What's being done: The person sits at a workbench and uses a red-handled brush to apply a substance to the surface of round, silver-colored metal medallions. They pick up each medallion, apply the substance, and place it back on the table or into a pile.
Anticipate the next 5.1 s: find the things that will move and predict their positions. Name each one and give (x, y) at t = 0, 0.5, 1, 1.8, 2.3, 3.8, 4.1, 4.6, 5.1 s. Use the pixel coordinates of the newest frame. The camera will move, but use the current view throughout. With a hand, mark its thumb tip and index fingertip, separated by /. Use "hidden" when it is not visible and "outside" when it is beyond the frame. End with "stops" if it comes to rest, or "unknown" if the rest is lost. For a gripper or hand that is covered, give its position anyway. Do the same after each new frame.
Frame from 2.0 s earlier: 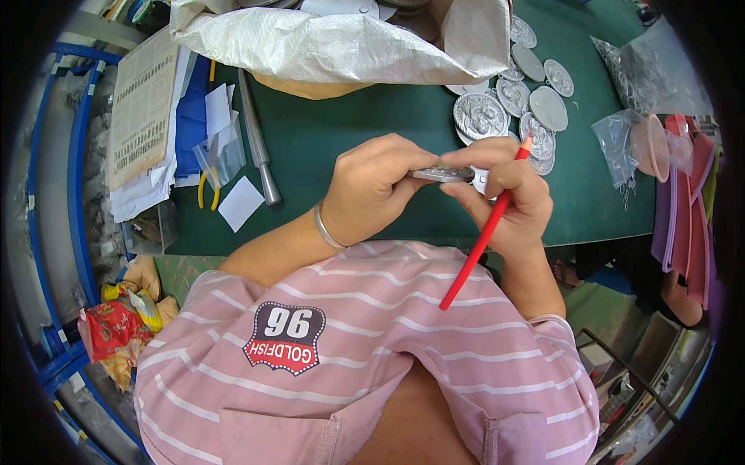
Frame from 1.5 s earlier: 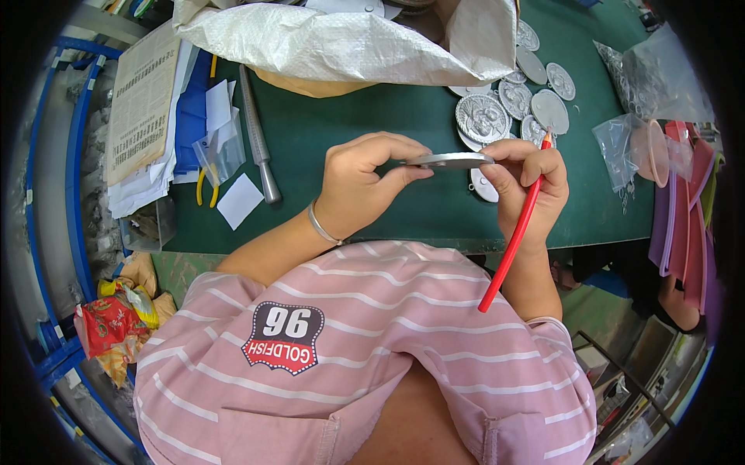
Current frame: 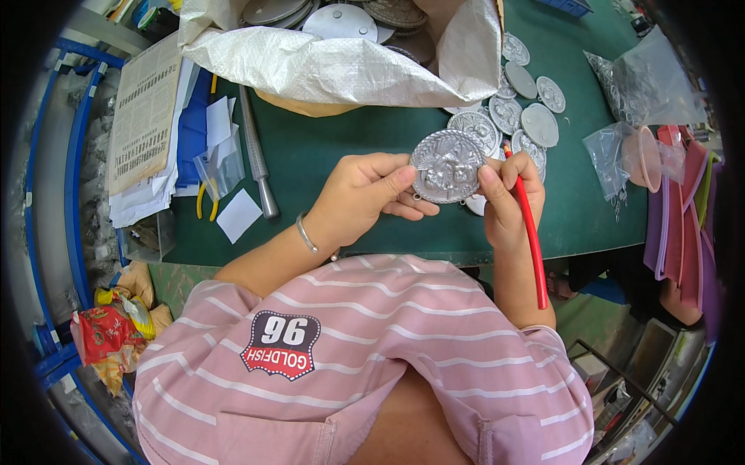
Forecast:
red pencil: (531, 227) (530, 225) (488, 226) outside (504, 54) (496, 225) (488, 233) (529, 239) (526, 226)
silver embossed medallion: hidden hidden hidden hidden hidden (445, 176) (443, 183) (426, 180) (430, 191)
left hand: (414, 167)/(432, 171) (406, 153)/(431, 173) (433, 175)/(425, 109) (409, 168)/(405, 136) (423, 176)/(423, 149) (425, 188)/(421, 173) (430, 189)/(430, 166) (427, 187)/(428, 173) (429, 197)/(432, 184)
right hand: (485, 170)/(506, 183) (484, 172)/(503, 185) (458, 175)/(483, 180) outside (502, 56)/(520, 51) (477, 181)/(511, 188) (464, 192)/(499, 196) (493, 194)/(489, 189) (478, 191)/(480, 201)

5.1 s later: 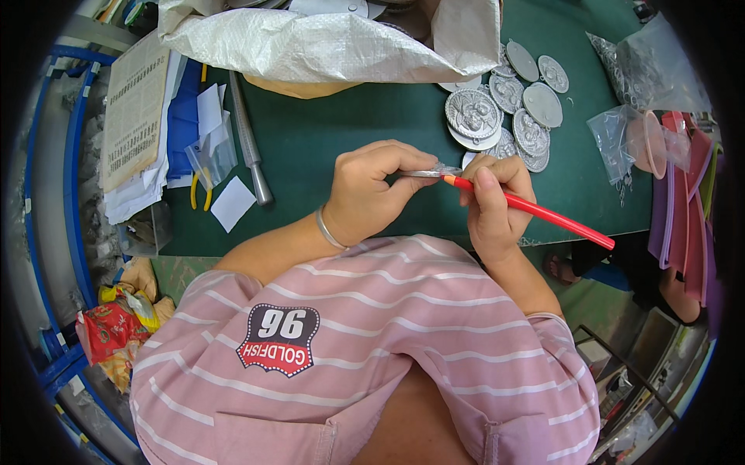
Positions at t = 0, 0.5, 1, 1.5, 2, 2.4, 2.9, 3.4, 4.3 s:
red pencil: (531, 209) (524, 208) (500, 205) (477, 205) (515, 196) (518, 196) (528, 189) (522, 179) (500, 200)
silver embossed medallion: (428, 172) (424, 164) (438, 156) (434, 162) (454, 150) (433, 155) (416, 159) (413, 170) (425, 169)
left hand: (427, 178)/(431, 165) (420, 169)/(421, 151) (423, 170)/(421, 157) (423, 167)/(424, 150) (412, 161)/(416, 149) (398, 163)/(404, 155) (401, 171)/(405, 155) (399, 177)/(407, 161) (403, 178)/(412, 162)
right hand: (479, 172)/(482, 183) (490, 168)/(492, 165) (466, 161)/(508, 164) (451, 166)/(489, 174) (484, 149)/(512, 151) (474, 146)/(481, 138) (487, 145)/(478, 137) (465, 152)/(467, 169) (440, 178)/(449, 188)

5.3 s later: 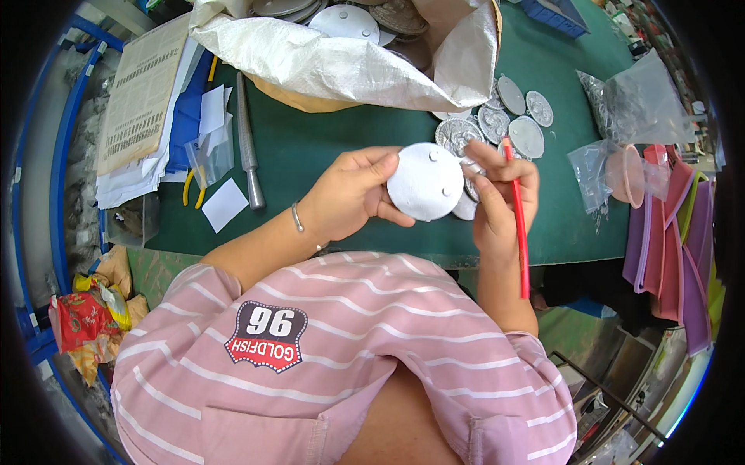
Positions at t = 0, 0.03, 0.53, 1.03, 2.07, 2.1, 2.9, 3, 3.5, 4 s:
red pencil: (519, 217) (518, 220) (529, 221) (503, 204) (486, 224) (487, 225) (484, 233) (482, 230) (481, 227) (507, 228)
silver embossed medallion: (425, 181) (424, 177) (455, 183) outside (452, 65) stops
silver embossed medallion: (459, 137) (459, 137) (459, 137) (459, 137) (431, 176) (430, 178) (438, 184) (435, 180) (429, 182) (436, 187)
left hand: (394, 151)/(423, 156) (391, 148)/(421, 154) (394, 136)/(421, 183) outside/(392, 4) (414, 181)/(416, 167) (413, 182)/(416, 168) (414, 187)/(418, 173) (412, 187)/(414, 174) (412, 187)/(414, 171) (397, 179)/(407, 168)
right hand: (476, 179)/(501, 175) (479, 181)/(504, 179) (481, 174)/(503, 184) (491, 154)/(509, 167) (459, 188)/(497, 188) (459, 189)/(497, 190) (455, 191)/(490, 195) (455, 191)/(490, 193) (455, 186)/(488, 190) (469, 192)/(494, 188)

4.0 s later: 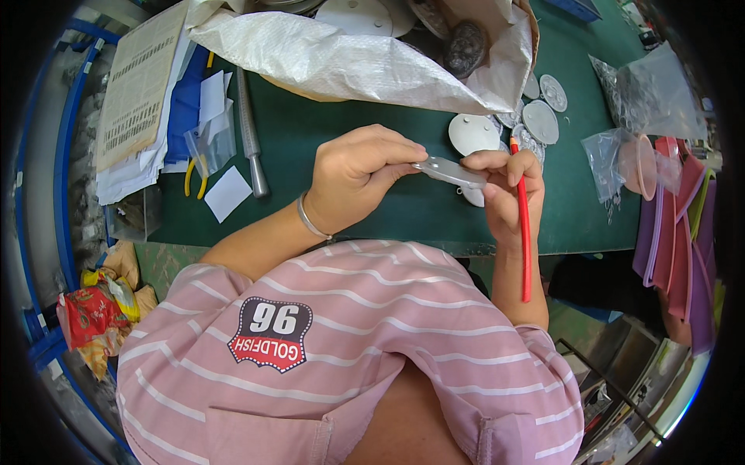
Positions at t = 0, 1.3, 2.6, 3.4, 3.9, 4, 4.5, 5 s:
red pencil: (524, 219) (527, 225) (538, 200) (524, 202) (557, 211) (565, 217) (575, 228) (548, 196)
silver embossed medallion: (449, 173) (451, 158) (474, 164) (466, 181) (488, 162) (501, 164) (522, 166) (474, 154)
white woven sack of medallions: (361, 41) (361, 41) (361, 41) (361, 41) (353, 7) (325, 1) outside (375, 27)
left hand: (410, 165)/(421, 153) (408, 138)/(428, 152) (457, 125)/(466, 121) (458, 133)/(470, 121) outside outside outside (474, 169)/(482, 119)
right hand: (486, 180)/(511, 176) (488, 176)/(514, 191) (494, 170)/(467, 158) (489, 172)/(487, 162) (524, 172)/(535, 173) (533, 177)/(540, 179) (545, 185)/(548, 187) (508, 166)/(513, 165)

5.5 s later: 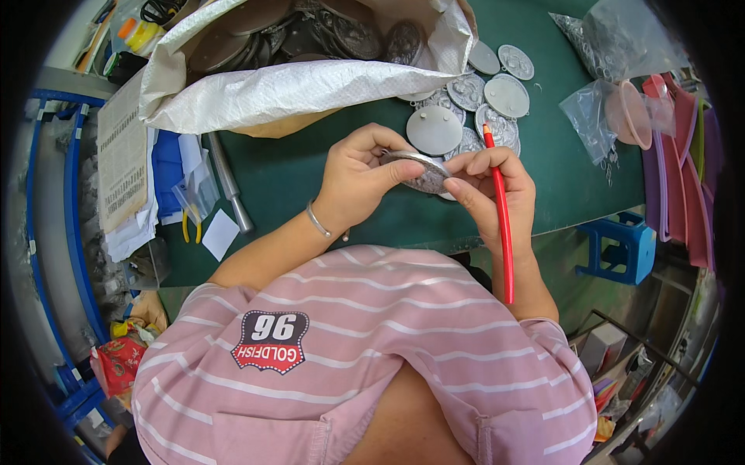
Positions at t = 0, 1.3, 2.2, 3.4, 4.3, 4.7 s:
red pencil: (503, 213) (504, 212) outside (530, 151) (514, 232) (519, 231)
silver embossed medallion: (417, 171) (406, 182) outside hidden hidden hidden
silver embossed medallion: (506, 96) (506, 96) (506, 96) (493, 107) (409, 167) (407, 170)
left hand: (416, 170)/(407, 150) (413, 148)/(405, 147) (398, 153)/(410, 162) (397, 149)/(412, 166) (390, 152)/(419, 154) (393, 154)/(421, 155)
right hand: (451, 182)/(473, 168) (455, 193)/(467, 175) outside (519, 111)/(545, 121) (478, 194)/(476, 196) (464, 183)/(466, 188)

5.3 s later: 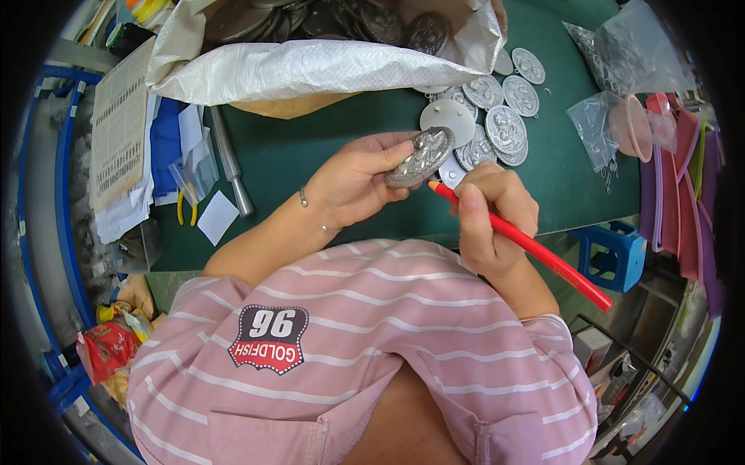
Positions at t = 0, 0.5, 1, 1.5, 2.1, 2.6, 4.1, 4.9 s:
red pencil: (524, 242) (494, 217) (472, 211) (490, 203) (523, 215) (532, 210) (517, 200) (511, 184)
silver embossed medallion: (420, 157) (424, 154) (420, 166) (435, 159) (431, 171) (423, 168) (436, 161) (434, 159)
left hand: (408, 141)/(435, 139) (408, 165)/(398, 141) (415, 171)/(416, 150) (408, 164)/(412, 150) (423, 178)/(424, 160) (417, 176)/(420, 162) (415, 181)/(410, 162) (422, 172)/(408, 115)
right hand: (463, 190)/(471, 196) (451, 174)/(487, 181) (437, 178)/(472, 185) (459, 169)/(492, 171) (510, 155)/(513, 130) (480, 170)/(483, 179) (463, 165)/(498, 161) (462, 149)/(469, 152)

